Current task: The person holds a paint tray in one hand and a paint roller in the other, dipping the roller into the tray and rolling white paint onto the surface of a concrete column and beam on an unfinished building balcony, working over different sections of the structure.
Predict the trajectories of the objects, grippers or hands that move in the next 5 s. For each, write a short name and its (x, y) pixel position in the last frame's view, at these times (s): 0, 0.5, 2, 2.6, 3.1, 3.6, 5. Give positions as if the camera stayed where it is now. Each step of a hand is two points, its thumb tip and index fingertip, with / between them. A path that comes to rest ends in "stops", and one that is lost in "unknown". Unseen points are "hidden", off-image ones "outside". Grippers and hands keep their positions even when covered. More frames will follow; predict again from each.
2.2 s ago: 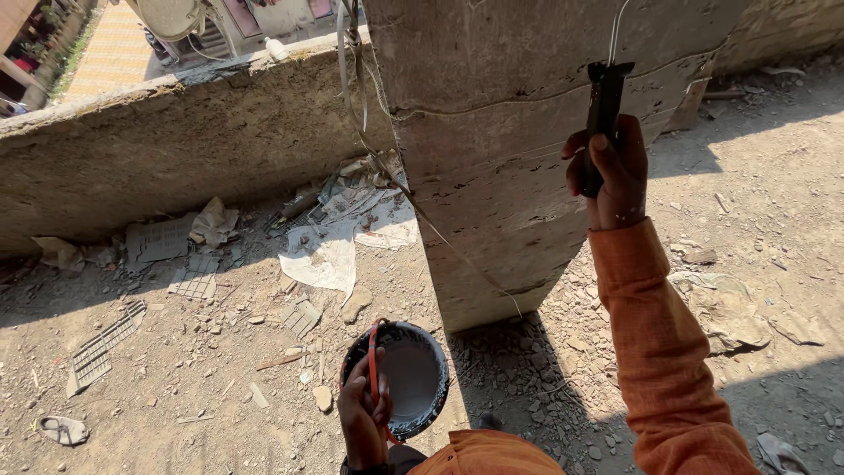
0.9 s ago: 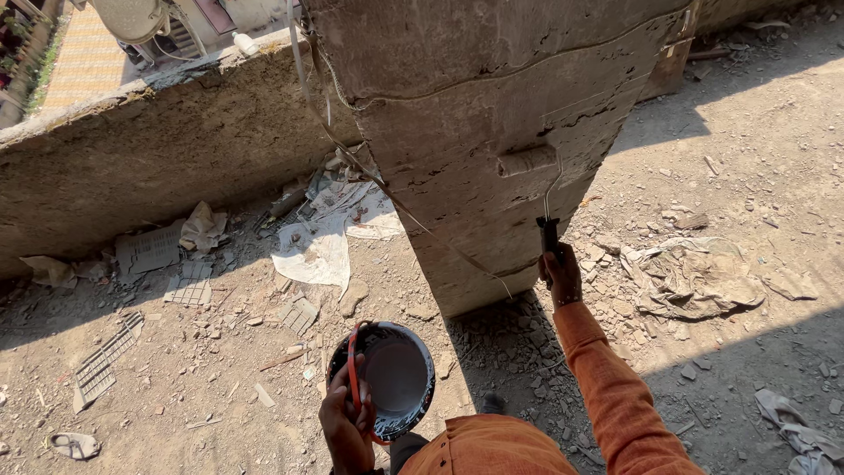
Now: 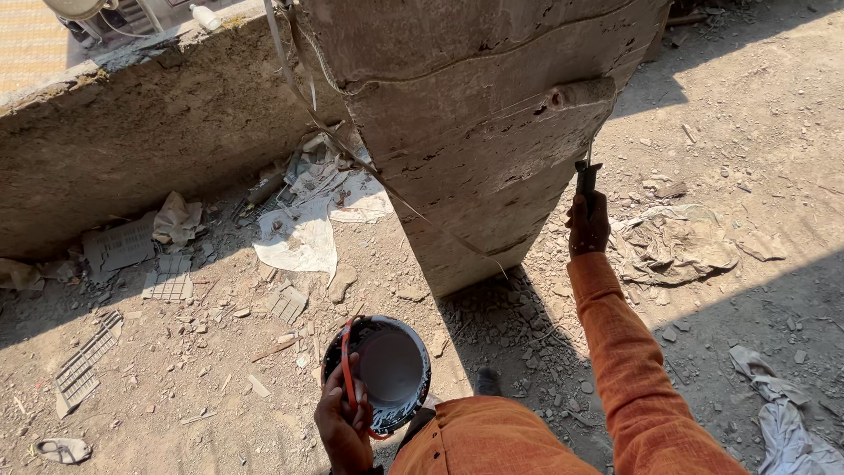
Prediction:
small paint bucket with orange handle: (380, 373) (376, 364) (481, 352) (483, 366) (496, 355) (492, 361) (489, 364)
paint roller with black handle: (587, 168) (570, 205) (585, 197) (584, 227) (618, 156) (587, 207) (556, 230)
left hand: (334, 385)/(351, 357) (340, 375)/(353, 348) (445, 386)/(441, 356) (451, 403)/(447, 370) (459, 393)/(455, 360) (459, 400)/(453, 367) (455, 405)/(450, 372)
right hand: (576, 187)/(577, 188) (562, 222)/(565, 221) (578, 218)/(582, 220) (583, 242)/(592, 245) (613, 183)/(615, 184) (586, 230)/(592, 230) (557, 253)/(563, 254)

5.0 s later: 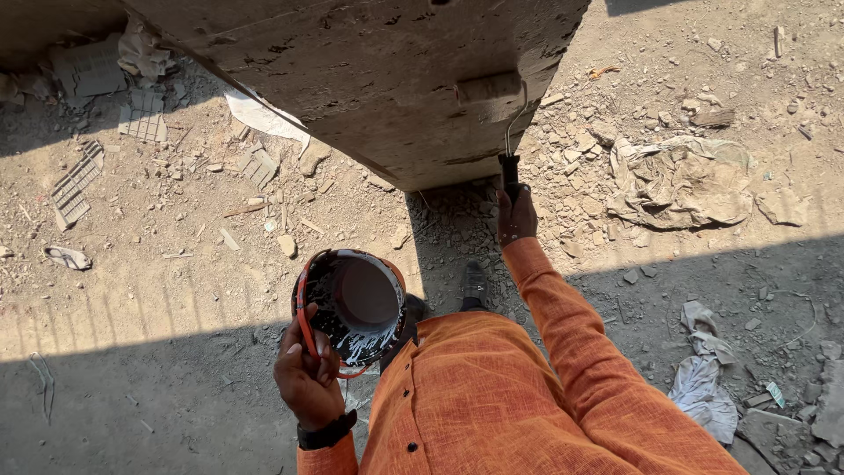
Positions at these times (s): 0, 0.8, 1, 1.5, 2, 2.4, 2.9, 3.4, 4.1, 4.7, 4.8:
small paint bucket with orange handle: (352, 306) (347, 305) (354, 302) (342, 306) (346, 301) (340, 304) (318, 316) (284, 310) (190, 335) (195, 319) (198, 317)
paint roller with black handle: (509, 158) (503, 170) (499, 174) (495, 177) (489, 163) (471, 174) (473, 180) (467, 172) (442, 271) (450, 192) (452, 190)
left hand: (293, 344)/(308, 306) (289, 345)/(304, 306) (291, 344)/(308, 306) (287, 345)/(303, 307) (284, 345)/(300, 306) (278, 349)/(294, 309) (259, 363)/(276, 322) (220, 352)/(245, 313) (130, 364)/(159, 327) (110, 362)/(140, 323) (116, 360)/(145, 321)
right hand: (500, 188)/(511, 188) (497, 202)/(509, 207) (493, 202)/(506, 209) (486, 202)/(499, 211) (484, 198)/(495, 196) (466, 202)/(486, 199) (471, 206)/(483, 209) (458, 202)/(472, 205) (431, 297)/(448, 298) (440, 212)/(462, 218) (443, 211)/(465, 215)

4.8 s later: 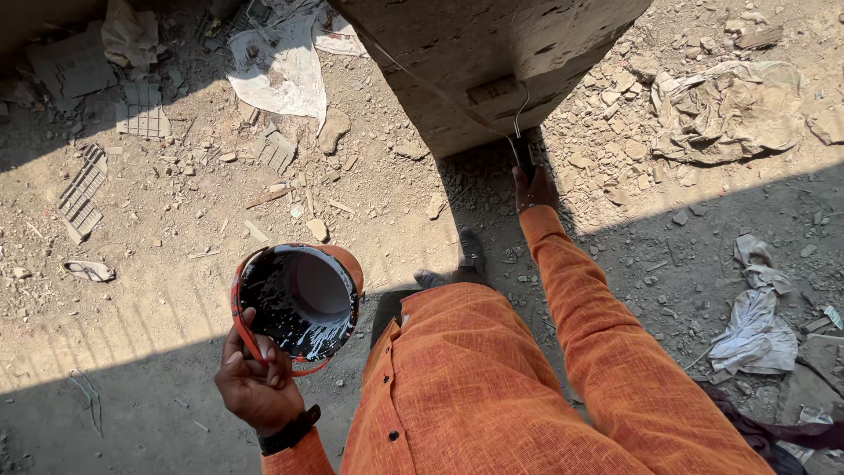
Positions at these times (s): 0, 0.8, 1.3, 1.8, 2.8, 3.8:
small paint bucket with orange handle: (299, 301) (313, 300) (306, 301) (321, 289) (314, 300) (304, 313)
paint roller with black handle: (520, 140) (507, 145) (511, 130) (490, 148) (481, 149) (496, 148)
left hand: (231, 355)/(246, 312) (249, 361)/(261, 317) (246, 353)/(258, 311) (254, 345)/(268, 303) (251, 355)/(263, 314) (242, 371)/(254, 329)
right hand: (513, 163)/(533, 166) (500, 168)/(519, 165) (502, 164)/(519, 165) (485, 171)/(512, 164) (475, 173)/(499, 166) (489, 169)/(512, 165)

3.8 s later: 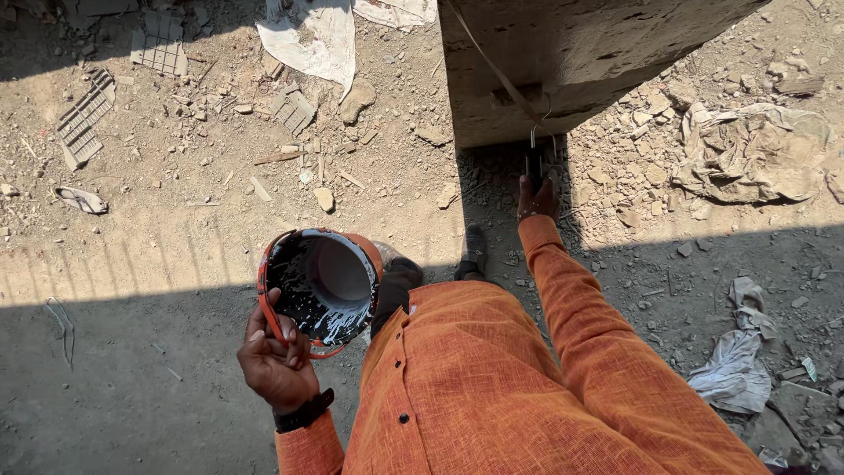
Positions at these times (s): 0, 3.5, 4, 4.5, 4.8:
small paint bucket with orange handle: (323, 285) (348, 216) (310, 232) (314, 248) (328, 249)
paint roller with black handle: (533, 150) hidden hidden hidden (487, 124)
left hand: (255, 333)/(270, 292) (357, 203)/(352, 186) (326, 221)/(314, 196) (318, 236)/(317, 206) (320, 248)/(337, 213)

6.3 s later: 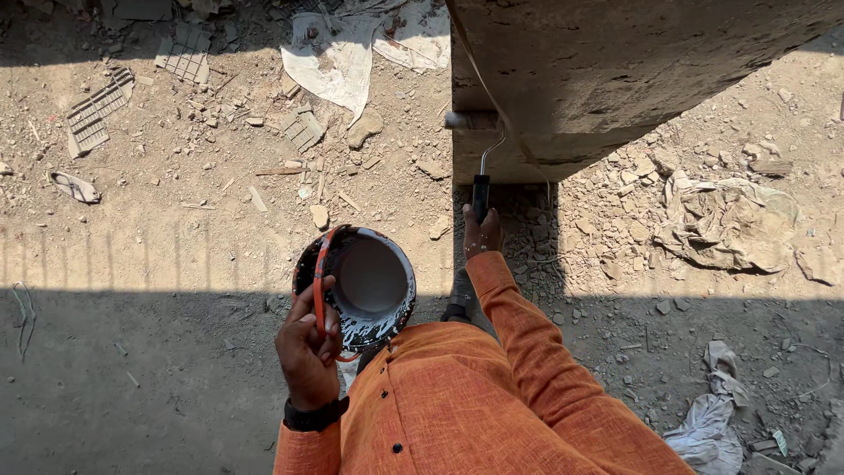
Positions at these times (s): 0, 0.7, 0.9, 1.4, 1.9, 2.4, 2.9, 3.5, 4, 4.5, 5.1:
small paint bucket with orange handle: (356, 286) (351, 294) (351, 293) (360, 292) (360, 296) (392, 288) (381, 297) (377, 309) (387, 340) (429, 317) (491, 278)
paint roller with black handle: (481, 178) (484, 174) (480, 170) (487, 179) (533, 178) (544, 184) (549, 183) (563, 173) (608, 167) (596, 175) (626, 177)
left hand: (305, 318)/(326, 280) (301, 327)/(321, 288) (301, 325)/(321, 286) (306, 327)/(328, 287) (314, 326)/(335, 287) (334, 318)/(357, 282) (330, 333)/(347, 296) (323, 349)/(340, 310) (343, 377)/(360, 336) (387, 358)/(393, 317) (443, 320)/(449, 282)
right hand: (466, 203)/(480, 216) (469, 182)/(474, 201) (466, 184)/(474, 201) (475, 201)/(481, 214) (516, 191)/(522, 206) (535, 209)/(537, 220) (542, 191)/(540, 213) (551, 193)/(556, 191) (602, 187)/(598, 206) (582, 187)/(588, 204) (624, 195)/(618, 209)

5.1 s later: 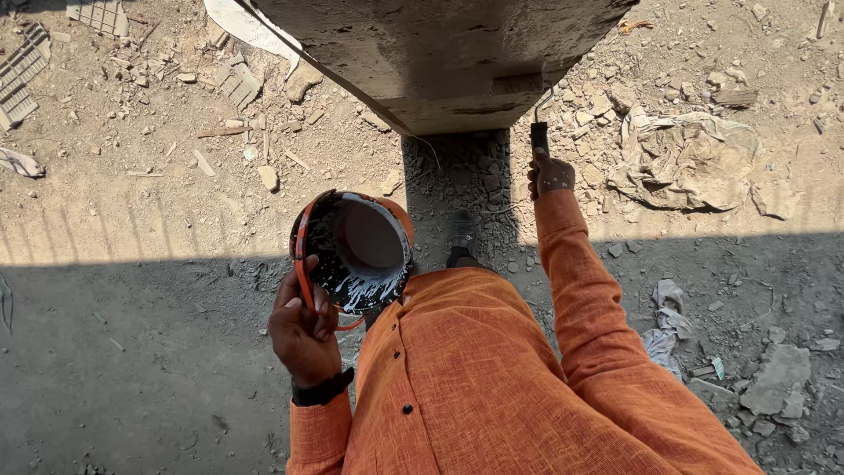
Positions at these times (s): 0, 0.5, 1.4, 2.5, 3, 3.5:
small paint bucket with orange handle: (352, 252) (340, 255) (358, 245) (374, 234) (382, 243) (373, 237)
paint roller with black handle: (538, 125) (552, 124) (577, 120) (608, 116) (581, 113) (657, 93)
left hand: (293, 300)/(309, 259) (288, 298)/(302, 255) (307, 286)/(322, 245) (322, 273)/(339, 232) (322, 283)/(339, 242) (326, 273)/(340, 230)
right hand: (536, 145)/(530, 161) (555, 144)/(546, 161) (578, 141)/(570, 158) (612, 152)/(599, 166) (577, 127)/(574, 142) (665, 139)/(644, 155)

